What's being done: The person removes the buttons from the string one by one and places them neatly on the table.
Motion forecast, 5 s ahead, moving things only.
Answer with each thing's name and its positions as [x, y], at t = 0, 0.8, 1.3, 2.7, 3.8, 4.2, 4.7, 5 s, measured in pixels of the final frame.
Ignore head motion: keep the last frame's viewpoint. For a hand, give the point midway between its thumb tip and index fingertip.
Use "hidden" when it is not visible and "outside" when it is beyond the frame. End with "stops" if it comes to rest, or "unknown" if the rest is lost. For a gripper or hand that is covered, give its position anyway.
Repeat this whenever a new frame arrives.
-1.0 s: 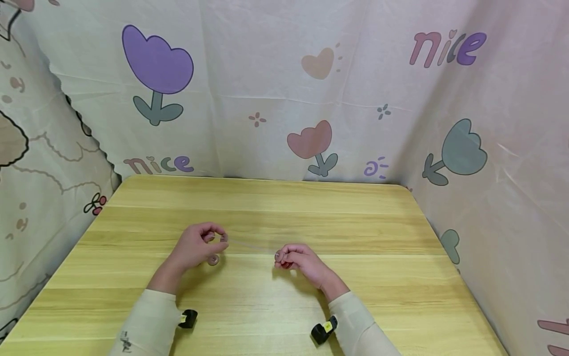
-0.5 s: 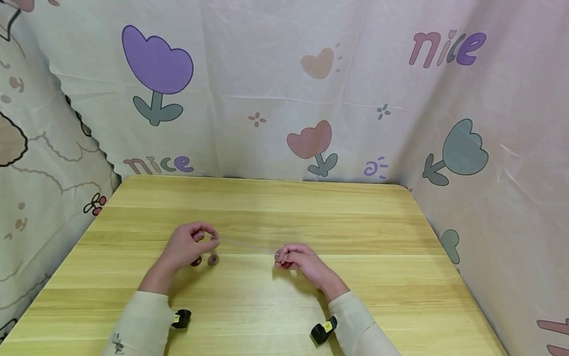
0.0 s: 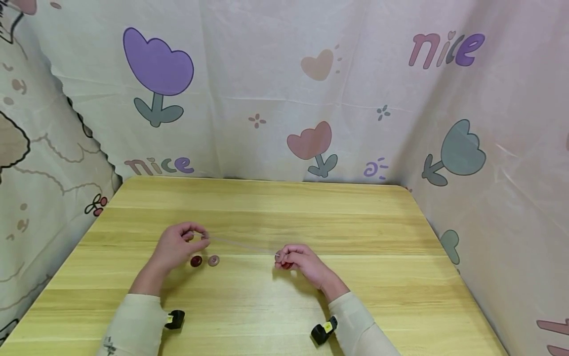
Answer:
pale pink button: [205, 236] [191, 238] [184, 242] [181, 261] stops
left hand: [199, 240] [185, 241] [178, 246] [175, 264] [177, 260] [186, 250] [200, 244] [213, 245]

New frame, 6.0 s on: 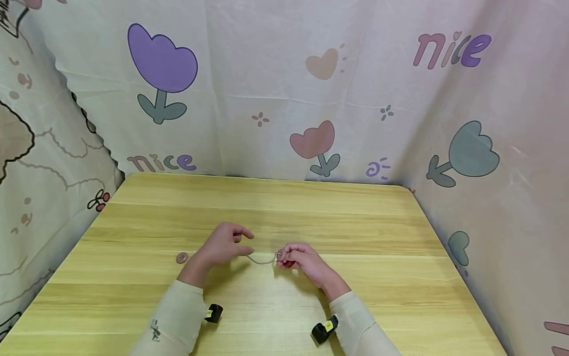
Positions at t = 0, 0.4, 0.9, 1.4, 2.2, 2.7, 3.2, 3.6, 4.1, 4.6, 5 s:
pale pink button: [280, 254] [280, 254] [280, 254] [280, 255] [280, 255] [282, 253] [280, 254] [276, 252] [267, 247] [258, 244] [252, 241]
left hand: [246, 247] [257, 251] [267, 256] [272, 259] [267, 255] [276, 252] [278, 260] [273, 258] [263, 252] [253, 249] [247, 246]

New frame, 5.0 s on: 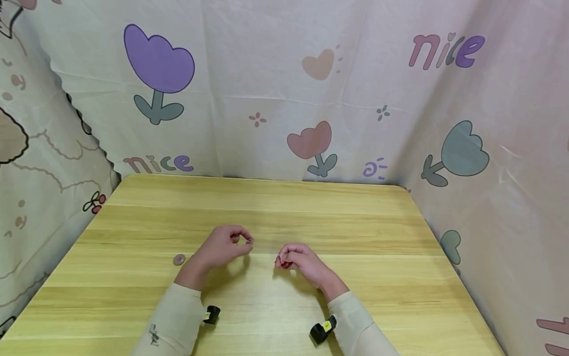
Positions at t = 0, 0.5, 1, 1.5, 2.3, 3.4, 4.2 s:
pale pink button: [250, 242] [243, 239] [235, 235] [227, 232] [212, 229] [193, 225] [201, 252]
left hand: [245, 247] [238, 244] [230, 240] [222, 236] [207, 234] [187, 227] [194, 257]

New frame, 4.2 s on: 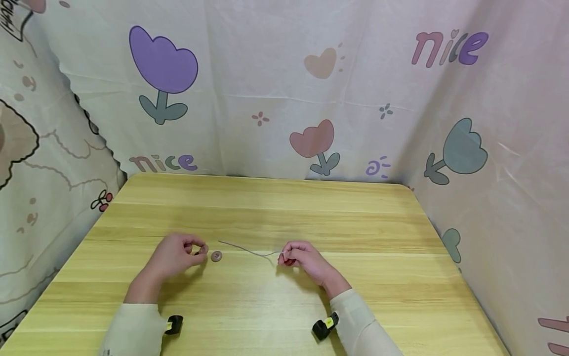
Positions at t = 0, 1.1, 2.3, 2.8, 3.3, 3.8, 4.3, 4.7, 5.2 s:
pale pink button: [204, 249] [210, 268] [213, 271] [213, 271] [213, 271] hidden hidden hidden hidden
left hand: [198, 254] [206, 275] [214, 265] [232, 252] [247, 248] [262, 254] [268, 258] [267, 254] [264, 249]

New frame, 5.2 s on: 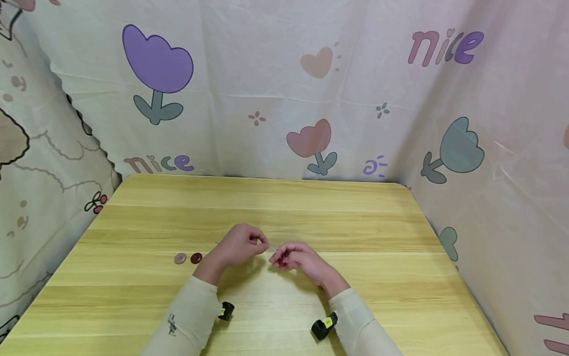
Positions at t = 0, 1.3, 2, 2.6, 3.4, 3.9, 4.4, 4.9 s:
bright red button: hidden [274, 258] [274, 260] [274, 259] [275, 258] [274, 258] [268, 254] [259, 249]
left hand: [261, 250] [261, 249] [259, 251] [257, 255] [265, 259] [268, 264] [263, 261] [253, 256]

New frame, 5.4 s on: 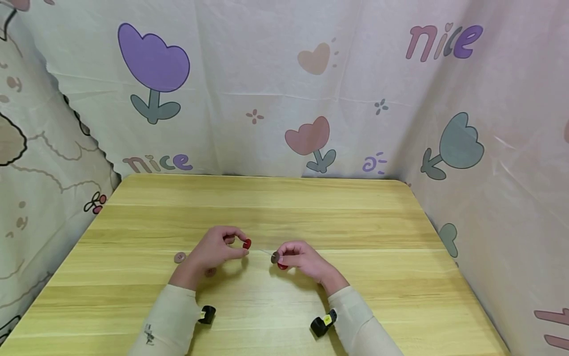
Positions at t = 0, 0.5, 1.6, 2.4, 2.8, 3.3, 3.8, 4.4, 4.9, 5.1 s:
bright red button: [246, 243] [237, 240] [220, 233] [205, 231] [194, 229] [184, 229] [179, 237] [185, 262] [188, 268] [190, 270]
left hand: [241, 250] [230, 247] [212, 239] [197, 235] [187, 233] [176, 233] [171, 242] [178, 269] [180, 274] [183, 277]

